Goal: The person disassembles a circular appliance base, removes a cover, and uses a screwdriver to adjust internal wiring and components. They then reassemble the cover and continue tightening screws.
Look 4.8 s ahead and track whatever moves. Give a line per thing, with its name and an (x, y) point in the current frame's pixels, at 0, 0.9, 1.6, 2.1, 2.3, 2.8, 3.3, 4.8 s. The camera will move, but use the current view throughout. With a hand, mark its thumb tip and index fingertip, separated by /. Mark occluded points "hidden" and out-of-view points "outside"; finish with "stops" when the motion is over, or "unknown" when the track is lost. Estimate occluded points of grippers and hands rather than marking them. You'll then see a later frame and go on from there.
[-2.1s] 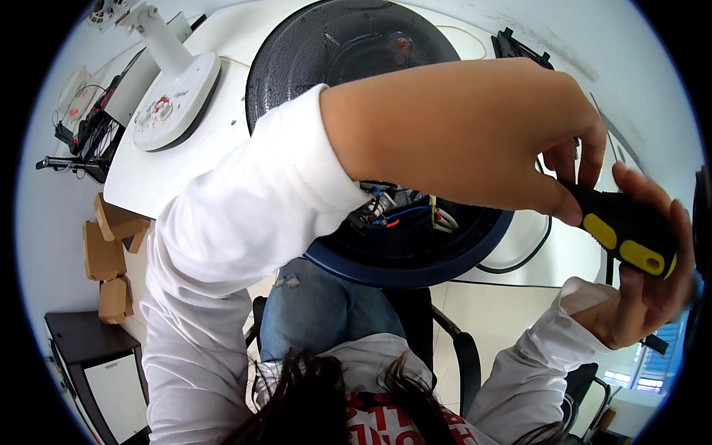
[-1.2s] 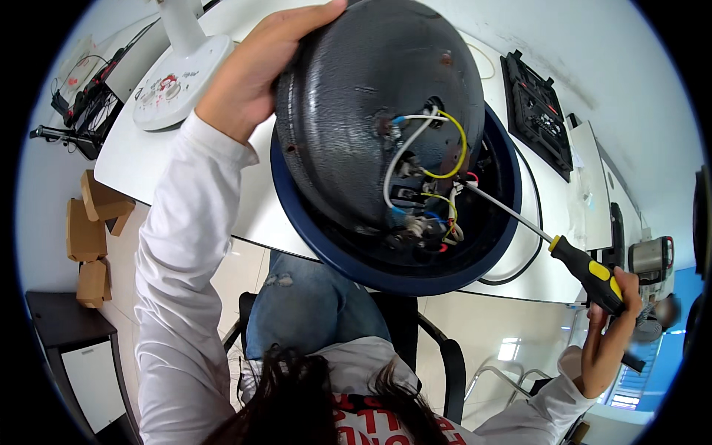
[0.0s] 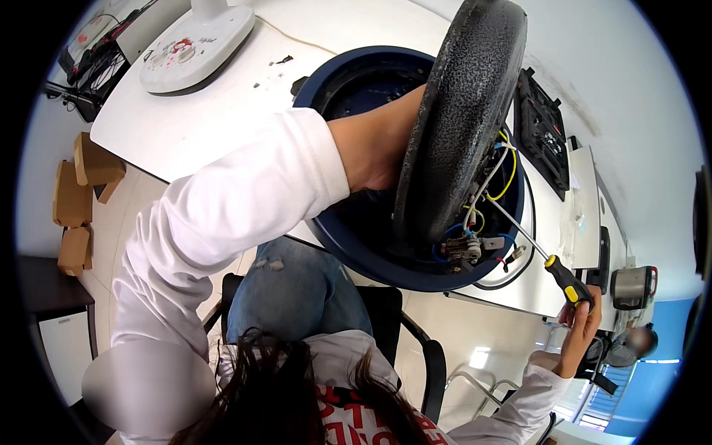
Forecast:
black and yellow screwdriver: (556, 269) (563, 262) (566, 254) (569, 254) (569, 257) (570, 254) (583, 264) (598, 298)
round black heating pan with wiring: (462, 125) (468, 131) (507, 143) (512, 145) (513, 148) (510, 154) hidden hidden
left hand: (467, 71)/(494, 124) (472, 95)/(496, 144) (519, 74)/(525, 121) (534, 81)/(527, 123) (521, 96)/(512, 134) (531, 86)/(517, 145) unknown
right hand: (587, 301)/(576, 292) (599, 286)/(592, 274) (603, 281)/(594, 264) (609, 279)/(595, 264) (605, 279)/(590, 270) (598, 278)/(589, 261) (598, 280)/(591, 256) (612, 281)/(601, 277)

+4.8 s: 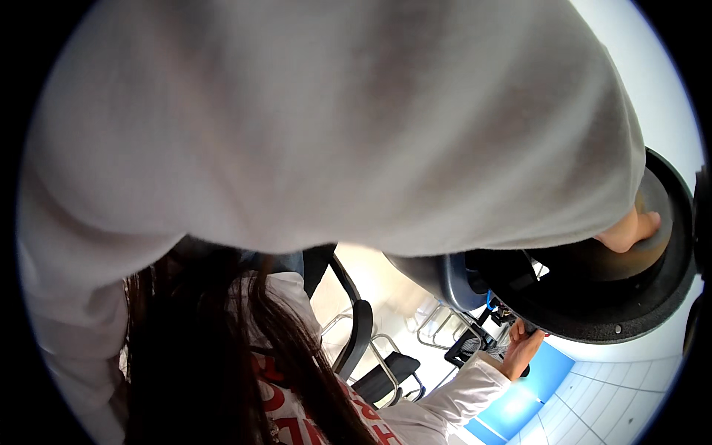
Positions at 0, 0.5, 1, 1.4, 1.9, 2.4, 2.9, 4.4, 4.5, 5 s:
black and yellow screwdriver: (527, 327) (533, 307) (536, 282) (535, 283) (523, 278) (531, 276) (531, 275) (535, 267) (528, 259) (519, 194)
round black heating pan with wiring: hidden (587, 229) (552, 90) (529, 47) (518, 35) (514, 31) (511, 32) (496, 61) (494, 64) (512, 82)
right hand: (546, 322)/(536, 311) (544, 326)/(542, 309) (551, 317)/(547, 305) (544, 322)/(539, 306) (524, 316)/(531, 299) (532, 318)/(551, 303) (543, 322)/(547, 303) (513, 260)/(540, 249) (509, 253)/(537, 241) (497, 195)/(524, 169)

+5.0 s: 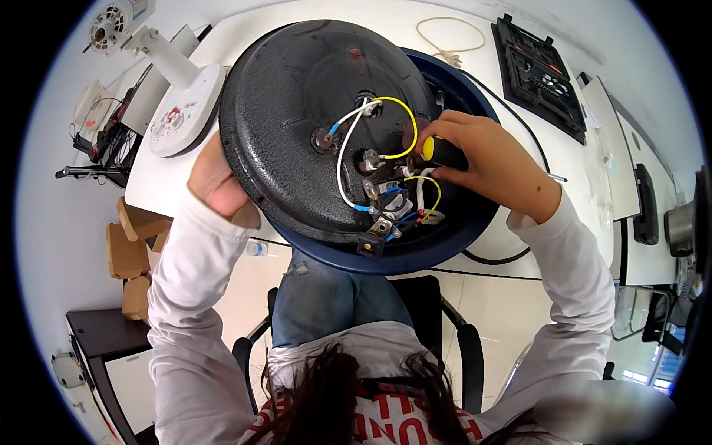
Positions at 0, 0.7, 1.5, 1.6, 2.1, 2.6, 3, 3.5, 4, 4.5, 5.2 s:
black and yellow screwdriver: (449, 155) (451, 147) (447, 145) (448, 144) (432, 136) (424, 119) (427, 128) (417, 131) (419, 140) (400, 137) (438, 165)
round black heating pan with wiring: (328, 130) (329, 127) (346, 119) (346, 118) (348, 117) (350, 119) (351, 117) (350, 118) (348, 114) (335, 113) (332, 123)
left hand: (236, 115)/(263, 107) (276, 143)/(285, 70) (404, 230)/(433, 189) (407, 227)/(431, 188) (405, 228)/(419, 194) (403, 220)/(420, 190) (406, 204)/(412, 182) (407, 200)/(399, 184) (403, 198)/(393, 185) (395, 202)/(387, 182) (389, 212)/(390, 180)
right hand: (435, 172)/(423, 139) (435, 172)/(421, 143) (433, 167)/(436, 137) (434, 168)/(436, 138) (441, 161)/(441, 139) (428, 156)/(428, 134) (428, 162)/(422, 138) (423, 147)/(423, 131) (424, 153)/(419, 141) (409, 152)/(407, 137) (431, 174)/(415, 152)

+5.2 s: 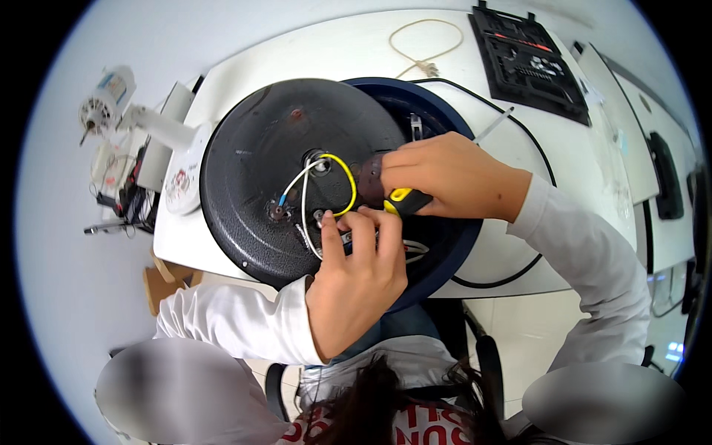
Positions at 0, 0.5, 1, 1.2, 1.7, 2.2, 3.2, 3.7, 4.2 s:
black and yellow screwdriver: (416, 198) (465, 136) (541, 207) (573, 219) (548, 220) (528, 239) (541, 241) hidden hidden
round black heating pan with wiring: (303, 180) (297, 183) (298, 183) (298, 183) (313, 191) (312, 190) (269, 186) stops
left hand: (370, 254)/(367, 224) (386, 250)/(372, 230) (318, 324)/(306, 306) (199, 280)/(187, 273) (238, 252)/(210, 236) (255, 251)/(235, 234) (263, 241)/(253, 224) (244, 215)/(234, 200) (256, 181)/(255, 180)
right hand: (412, 207)/(388, 191) (438, 203)/(418, 199) (507, 191)/(511, 171) (526, 222)/(548, 187) (526, 268)/(529, 255) (504, 277)/(510, 265) (519, 238)/(541, 201) (538, 232)/(559, 201) (533, 234)/(558, 203)

